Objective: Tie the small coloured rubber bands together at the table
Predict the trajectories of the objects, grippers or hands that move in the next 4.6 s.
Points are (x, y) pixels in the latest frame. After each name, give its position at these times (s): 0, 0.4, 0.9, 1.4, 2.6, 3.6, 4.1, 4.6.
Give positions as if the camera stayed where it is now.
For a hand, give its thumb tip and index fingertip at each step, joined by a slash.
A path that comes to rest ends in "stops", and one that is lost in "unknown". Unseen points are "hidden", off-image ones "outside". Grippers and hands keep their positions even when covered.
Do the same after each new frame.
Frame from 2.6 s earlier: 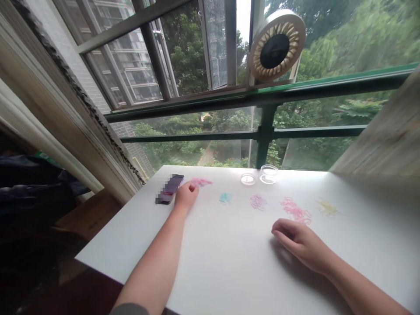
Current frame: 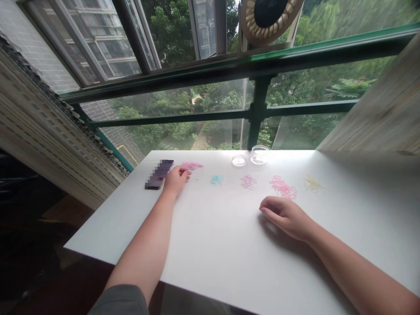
small teal rubber band: hidden hidden hidden (200, 176) (255, 206) stops
left hand: (187, 172)/(188, 172) (186, 171)/(186, 170) (193, 179)/(196, 176) (199, 177)/(199, 178) (256, 209)/(252, 209) (253, 210)/(251, 211) (251, 209)/(249, 211) (248, 210)/(246, 211)

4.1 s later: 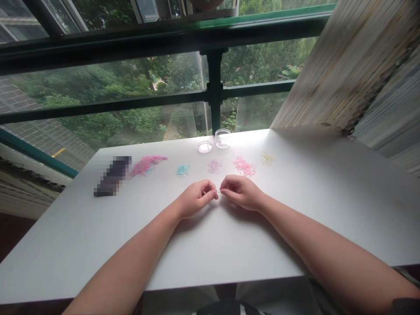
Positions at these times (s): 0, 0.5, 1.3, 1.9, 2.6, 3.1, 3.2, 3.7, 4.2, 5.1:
small teal rubber band: (219, 192) (218, 191) (222, 188) (221, 189) (218, 187) (219, 188) (218, 190) (216, 189) (207, 186) (180, 173)
left hand: (216, 193)/(216, 196) (214, 195)/(213, 196) (157, 175)/(156, 175) (164, 171)/(167, 169) (214, 192)/(216, 192) (213, 192)/(214, 193) (213, 193)/(214, 194) (211, 191)/(212, 193) (205, 187)/(205, 189) (178, 174)/(179, 174)

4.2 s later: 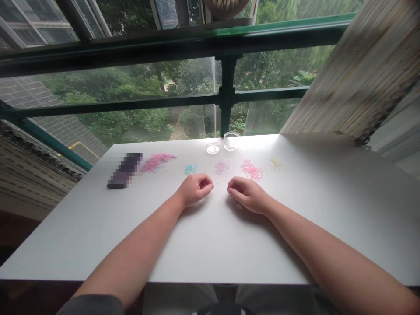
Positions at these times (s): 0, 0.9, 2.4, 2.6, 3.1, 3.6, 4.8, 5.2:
small teal rubber band: (214, 186) (188, 172) hidden hidden hidden hidden hidden hidden
small yellow rubber band: hidden hidden hidden hidden (165, 171) (229, 186) stops
left hand: (212, 187)/(211, 190) (185, 173)/(187, 173) (168, 164)/(172, 166) (157, 169)/(160, 167) (164, 172)/(164, 174) (227, 188)/(228, 191) (225, 188)/(223, 188) (227, 192)/(227, 190)

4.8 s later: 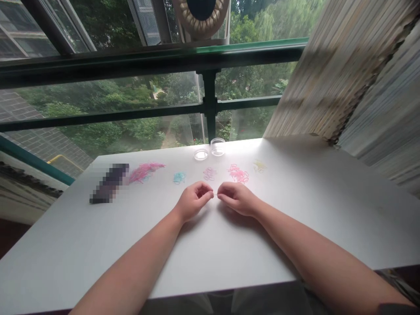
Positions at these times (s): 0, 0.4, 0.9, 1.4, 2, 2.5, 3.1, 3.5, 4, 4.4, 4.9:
small yellow rubber band: (215, 194) (217, 194) (217, 194) (217, 194) (217, 195) (218, 195) (258, 164) (264, 164) (264, 163) hidden hidden
right hand: (220, 197)/(220, 199) (221, 198)/(221, 199) (221, 198)/(221, 199) (222, 197)/(222, 198) (222, 197)/(222, 198) (223, 197)/(222, 198) (260, 165)/(259, 167) (268, 165)/(265, 167) (269, 166)/(265, 165) (273, 165)/(266, 161) (264, 170)/(255, 169)

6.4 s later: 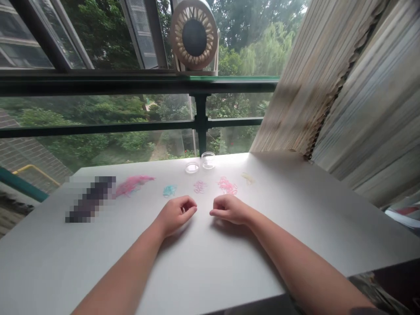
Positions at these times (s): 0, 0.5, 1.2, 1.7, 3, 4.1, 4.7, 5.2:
small light blue rubber band: hidden hidden hidden (132, 186) (199, 209) stops
left hand: (197, 209)/(197, 211) (138, 200)/(134, 193) (136, 194)/(137, 194) (133, 188)/(134, 188) (197, 211)/(197, 209) stops
right hand: (212, 215)/(220, 216) (214, 214)/(223, 216) (215, 214)/(223, 217) (215, 213)/(223, 216) (202, 211)/(202, 213) stops

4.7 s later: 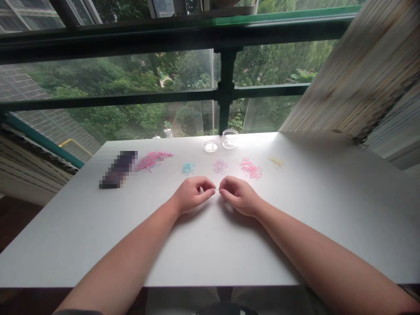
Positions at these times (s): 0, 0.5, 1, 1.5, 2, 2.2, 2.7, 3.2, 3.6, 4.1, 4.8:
small light blue rubber band: (218, 188) (217, 188) (211, 185) (201, 177) (184, 167) (183, 167) (184, 167) (184, 168) hidden hidden hidden
left hand: (215, 192)/(216, 192) (214, 191)/(215, 191) (209, 186)/(210, 187) (199, 178)/(201, 179) (182, 168)/(183, 168) (181, 169)/(182, 168) (182, 169)/(184, 168) (183, 169)/(184, 168) (180, 168)/(181, 166) (182, 171)/(183, 170) (154, 171)/(153, 166)

